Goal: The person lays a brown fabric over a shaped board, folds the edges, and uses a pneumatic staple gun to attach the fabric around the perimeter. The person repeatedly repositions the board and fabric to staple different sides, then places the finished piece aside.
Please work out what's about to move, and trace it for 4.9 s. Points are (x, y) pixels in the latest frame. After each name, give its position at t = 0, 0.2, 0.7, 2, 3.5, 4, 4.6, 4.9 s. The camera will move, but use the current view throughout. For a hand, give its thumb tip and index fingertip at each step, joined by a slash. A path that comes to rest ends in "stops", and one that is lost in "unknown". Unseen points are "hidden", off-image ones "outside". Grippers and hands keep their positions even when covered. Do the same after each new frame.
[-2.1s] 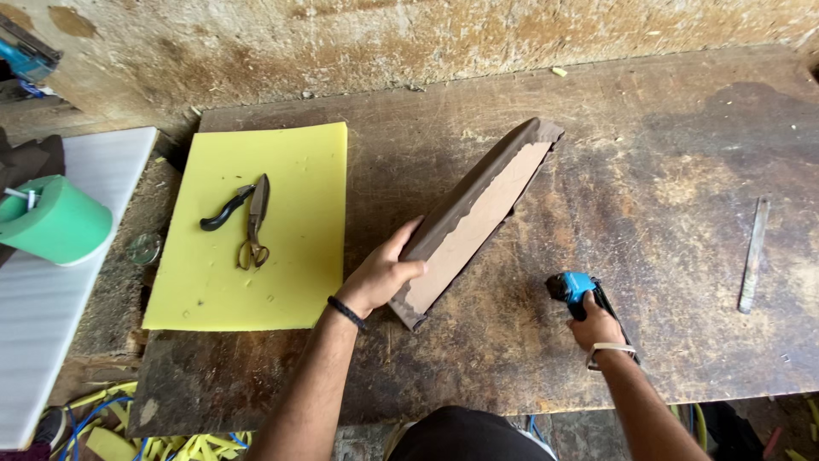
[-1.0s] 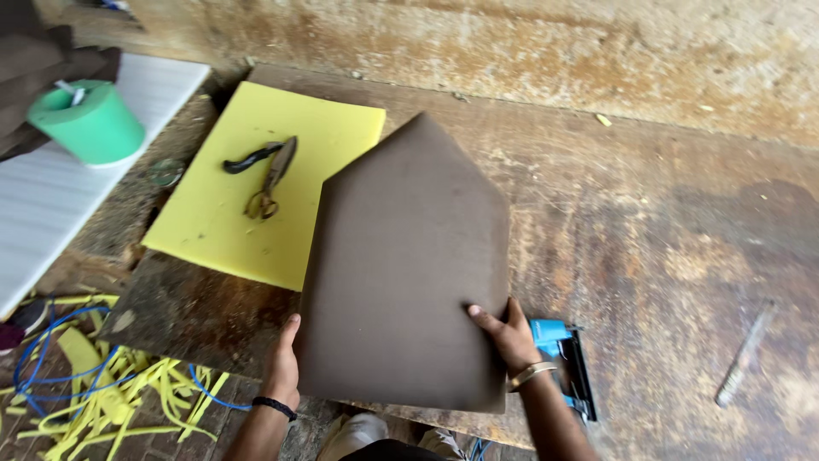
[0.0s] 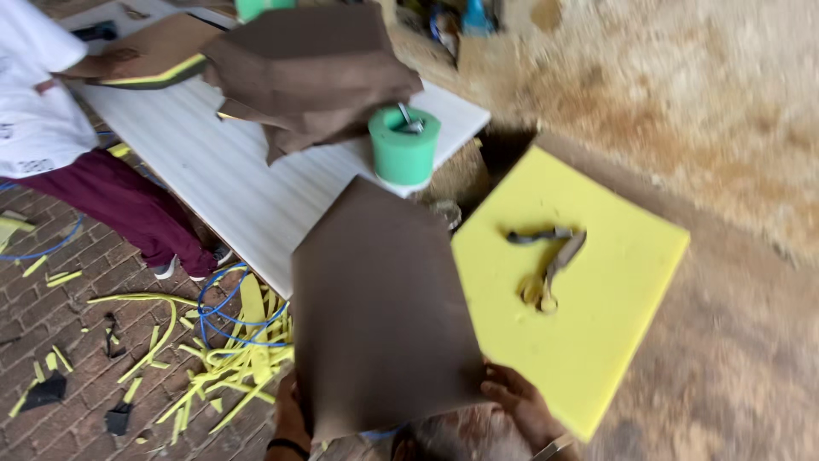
brown upholstered pentagonal panel: (381, 314) (345, 301) (320, 240) stops
brown fabric sheet: (311, 58) (311, 58) (311, 58) (340, 50) outside outside outside outside
left hand: (297, 372)/(321, 373) (283, 363)/(301, 360) (265, 202)/(263, 198) (299, 47)/(306, 50) outside outside outside outside
right hand: (489, 384)/(493, 361) (469, 352)/(467, 342) (414, 275)/(422, 269) (421, 337)/(429, 336) outside outside outside outside

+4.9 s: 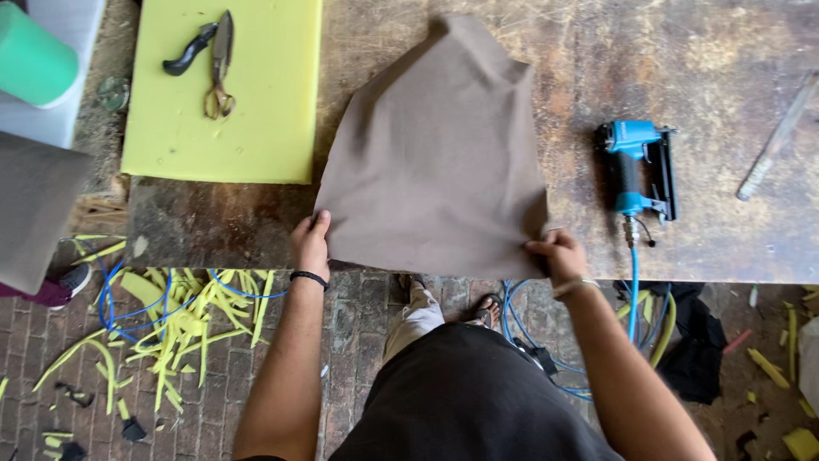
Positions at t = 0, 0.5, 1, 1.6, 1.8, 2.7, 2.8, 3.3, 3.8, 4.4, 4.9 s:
brown fabric sheet: (438, 166) (435, 161) (442, 183) (447, 151) (450, 146) (448, 142) (448, 139) (448, 140) (451, 134) (445, 141) (438, 151)
left hand: (325, 215)/(328, 219) (335, 228)/(328, 233) (347, 156)/(340, 158) (369, 86)/(366, 90) (368, 85)/(363, 88) (377, 85)/(368, 83) (378, 86)/(367, 85) (376, 84)/(366, 83) (374, 81)/(371, 80) (425, 137)/(418, 106) (392, 195)/(380, 161)
right hand: (525, 242)/(539, 243) (522, 255)/(534, 244) (557, 170)/(555, 168) (531, 81)/(525, 80) (531, 80)/(526, 62) (507, 43)/(512, 43) (488, 24)/(498, 18) (485, 26)/(486, 4) (419, 55)/(437, 21) (456, 148)/(485, 114) (463, 184)/(502, 163)

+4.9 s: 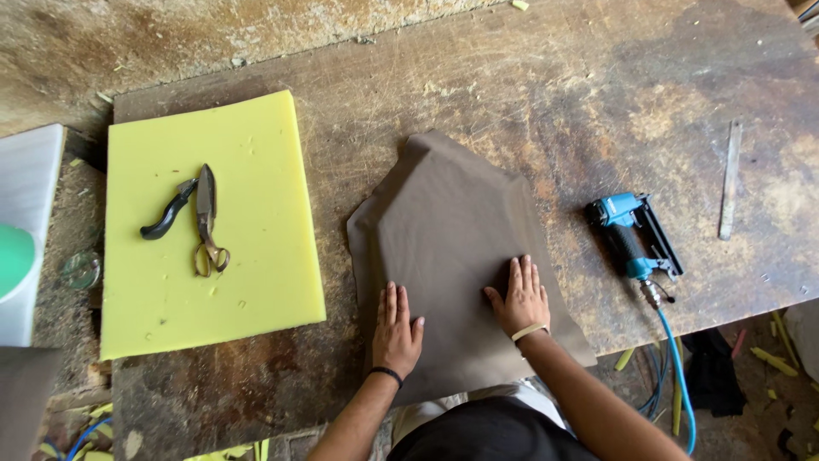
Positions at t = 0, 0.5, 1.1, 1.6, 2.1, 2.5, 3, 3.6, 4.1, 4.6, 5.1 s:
brown fabric sheet: (454, 262) (450, 255) (460, 278) (439, 163) (459, 358) (473, 359) (471, 369) (437, 363) (434, 362) (435, 366) (440, 367)
left hand: (421, 319)/(400, 287) (421, 316)/(379, 296) (390, 301)/(386, 315) (413, 259)/(358, 256) (437, 360)/(441, 361) (418, 368)/(425, 368) (478, 291)/(478, 279) (558, 243)/(532, 215) (561, 244)/(536, 216) (582, 258)/(544, 211) (573, 259)/(544, 213)
right hand: (487, 288)/(517, 258) (485, 290)/(520, 251) (522, 244)/(531, 251) (515, 174)/(504, 173) (619, 236)/(585, 244) (576, 230)/(570, 240) (587, 272)/(588, 280) (597, 257)/(601, 270) (575, 255)/(586, 262) (595, 268)/(591, 270) (635, 244)/(641, 236)

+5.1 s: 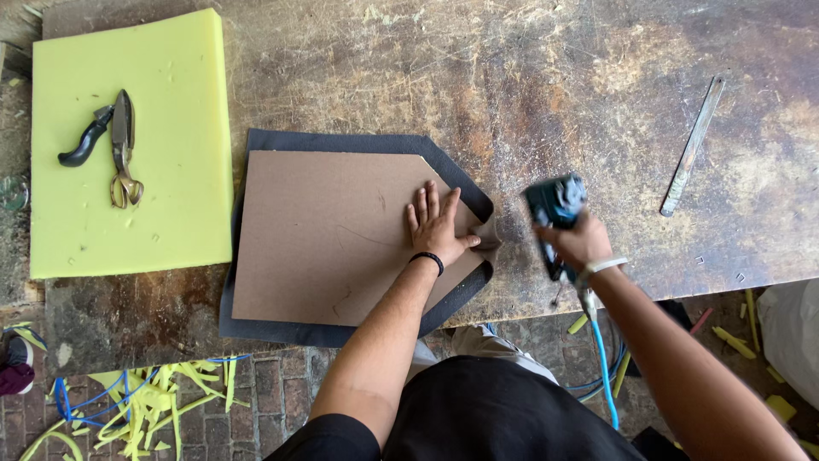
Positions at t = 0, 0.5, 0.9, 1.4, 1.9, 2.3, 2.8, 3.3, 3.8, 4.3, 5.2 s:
blue pneumatic staple gun: (558, 218) (514, 253) (516, 251) (536, 260) (456, 227) (467, 219) (467, 219) (467, 219) (467, 219) (450, 223) (323, 170)
brown fabric sheet: (307, 334) (304, 332) (298, 332) (343, 348) (360, 343) (348, 335) (312, 126) (315, 114) (334, 120) (341, 113) (341, 115)
pentagonal foam-backed board: (343, 236) (338, 235) (340, 234) (363, 244) (387, 236) (377, 231) (339, 212) (324, 201) (331, 192) (359, 202) (363, 213)
left hand: (475, 240)/(454, 185) (468, 236)/(455, 184) (449, 219)/(434, 179) (291, 250)/(240, 240) (275, 217)/(255, 213) (272, 189)/(261, 186) (271, 180)/(259, 175) (247, 167)/(265, 166) (262, 177)/(284, 185) (296, 167)/(278, 143) (311, 175)/(283, 140)
right hand: (542, 234)/(556, 223) (515, 276)/(538, 277) (515, 275)/(535, 278) (507, 279)/(523, 290) (424, 270)/(429, 224) (349, 242)/(350, 223) (241, 163)/(268, 183) (241, 155)/(255, 171) (259, 158)/(269, 173) (398, 225)/(426, 200) (288, 184)/(301, 183)

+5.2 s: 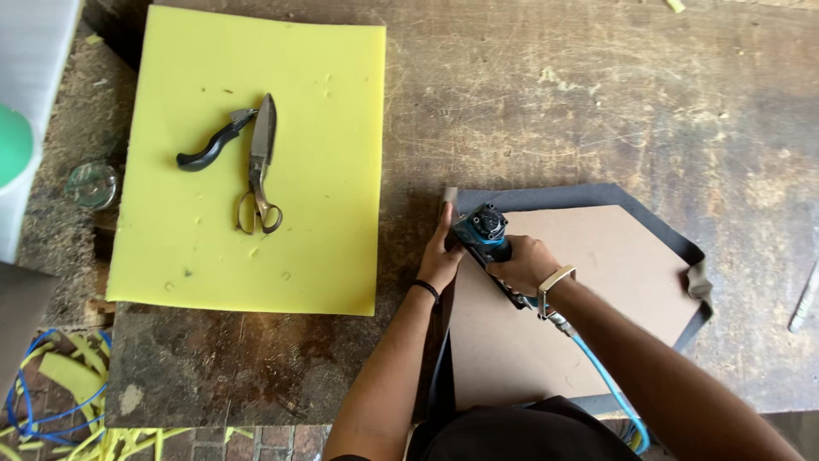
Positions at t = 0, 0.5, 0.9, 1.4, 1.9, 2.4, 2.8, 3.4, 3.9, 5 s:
blue pneumatic staple gun: (490, 243) (538, 267) (609, 331) (666, 323) (737, 330) (734, 336) (734, 336) (734, 336) (734, 336) (741, 310)
brown fabric sheet: (537, 199) (544, 203) (541, 205) (529, 208) (502, 386) (427, 267) outside outside outside outside
pentagonal foam-backed board: (557, 307) (565, 313) (558, 312) (536, 307) (522, 286) (541, 303) (525, 349) outside outside (766, 426)
left hand: (473, 245)/(451, 203) (478, 247)/(443, 204) (469, 364)/(451, 340) (429, 368)/(426, 367) (396, 358)/(391, 362) (407, 373)/(401, 389) (408, 373)/(398, 367) outside unknown
right hand: (493, 268)/(500, 266) (523, 290)/(533, 283) (595, 347)/(605, 359) (658, 353)/(666, 335) (695, 332)/(715, 313) (458, 407)/(422, 381) (446, 393)/(447, 365) outside outside (688, 321)/(723, 306)

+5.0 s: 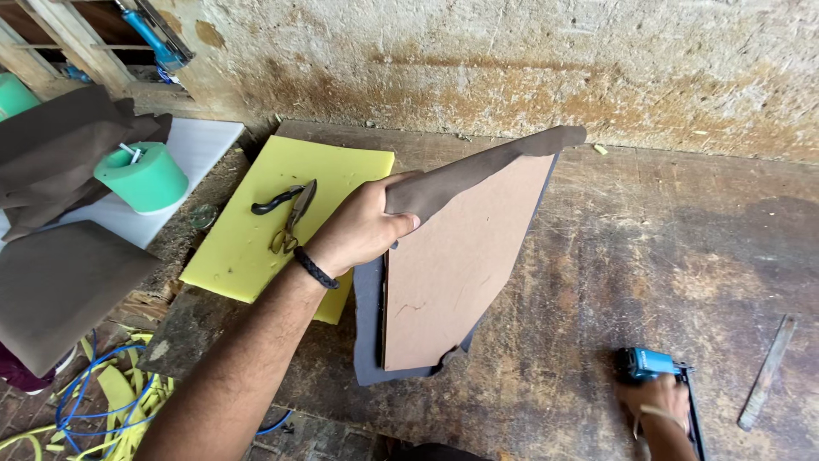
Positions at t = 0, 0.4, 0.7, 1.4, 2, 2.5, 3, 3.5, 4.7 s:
blue pneumatic staple gun: (655, 378) (624, 349) (565, 254) (588, 331) (577, 391) stops
brown fabric sheet: (461, 177) (480, 180) (493, 172) (493, 168) (476, 285) (487, 277) (509, 269) (488, 241) (507, 210)
pentagonal foam-backed board: (454, 262) (465, 273) (460, 283) (479, 262) (494, 290) (530, 266) (508, 278) (483, 293) (488, 287)
left hand: (418, 221)/(421, 176) (436, 227)/(437, 176) (449, 219)/(452, 170) (451, 211)/(475, 167) (555, 182)/(560, 157) (569, 174)/(567, 170) (529, 193)/(552, 170) (487, 253)/(497, 188) (540, 167)/(567, 186)
right hand: (619, 394)/(657, 388) (608, 357)/(614, 358) (556, 307)/(556, 295) (577, 366)/(595, 338) (523, 221)/(565, 135) (584, 207)/(598, 169) (587, 211)/(607, 178) (514, 210)/(561, 173) (541, 195)/(546, 199)

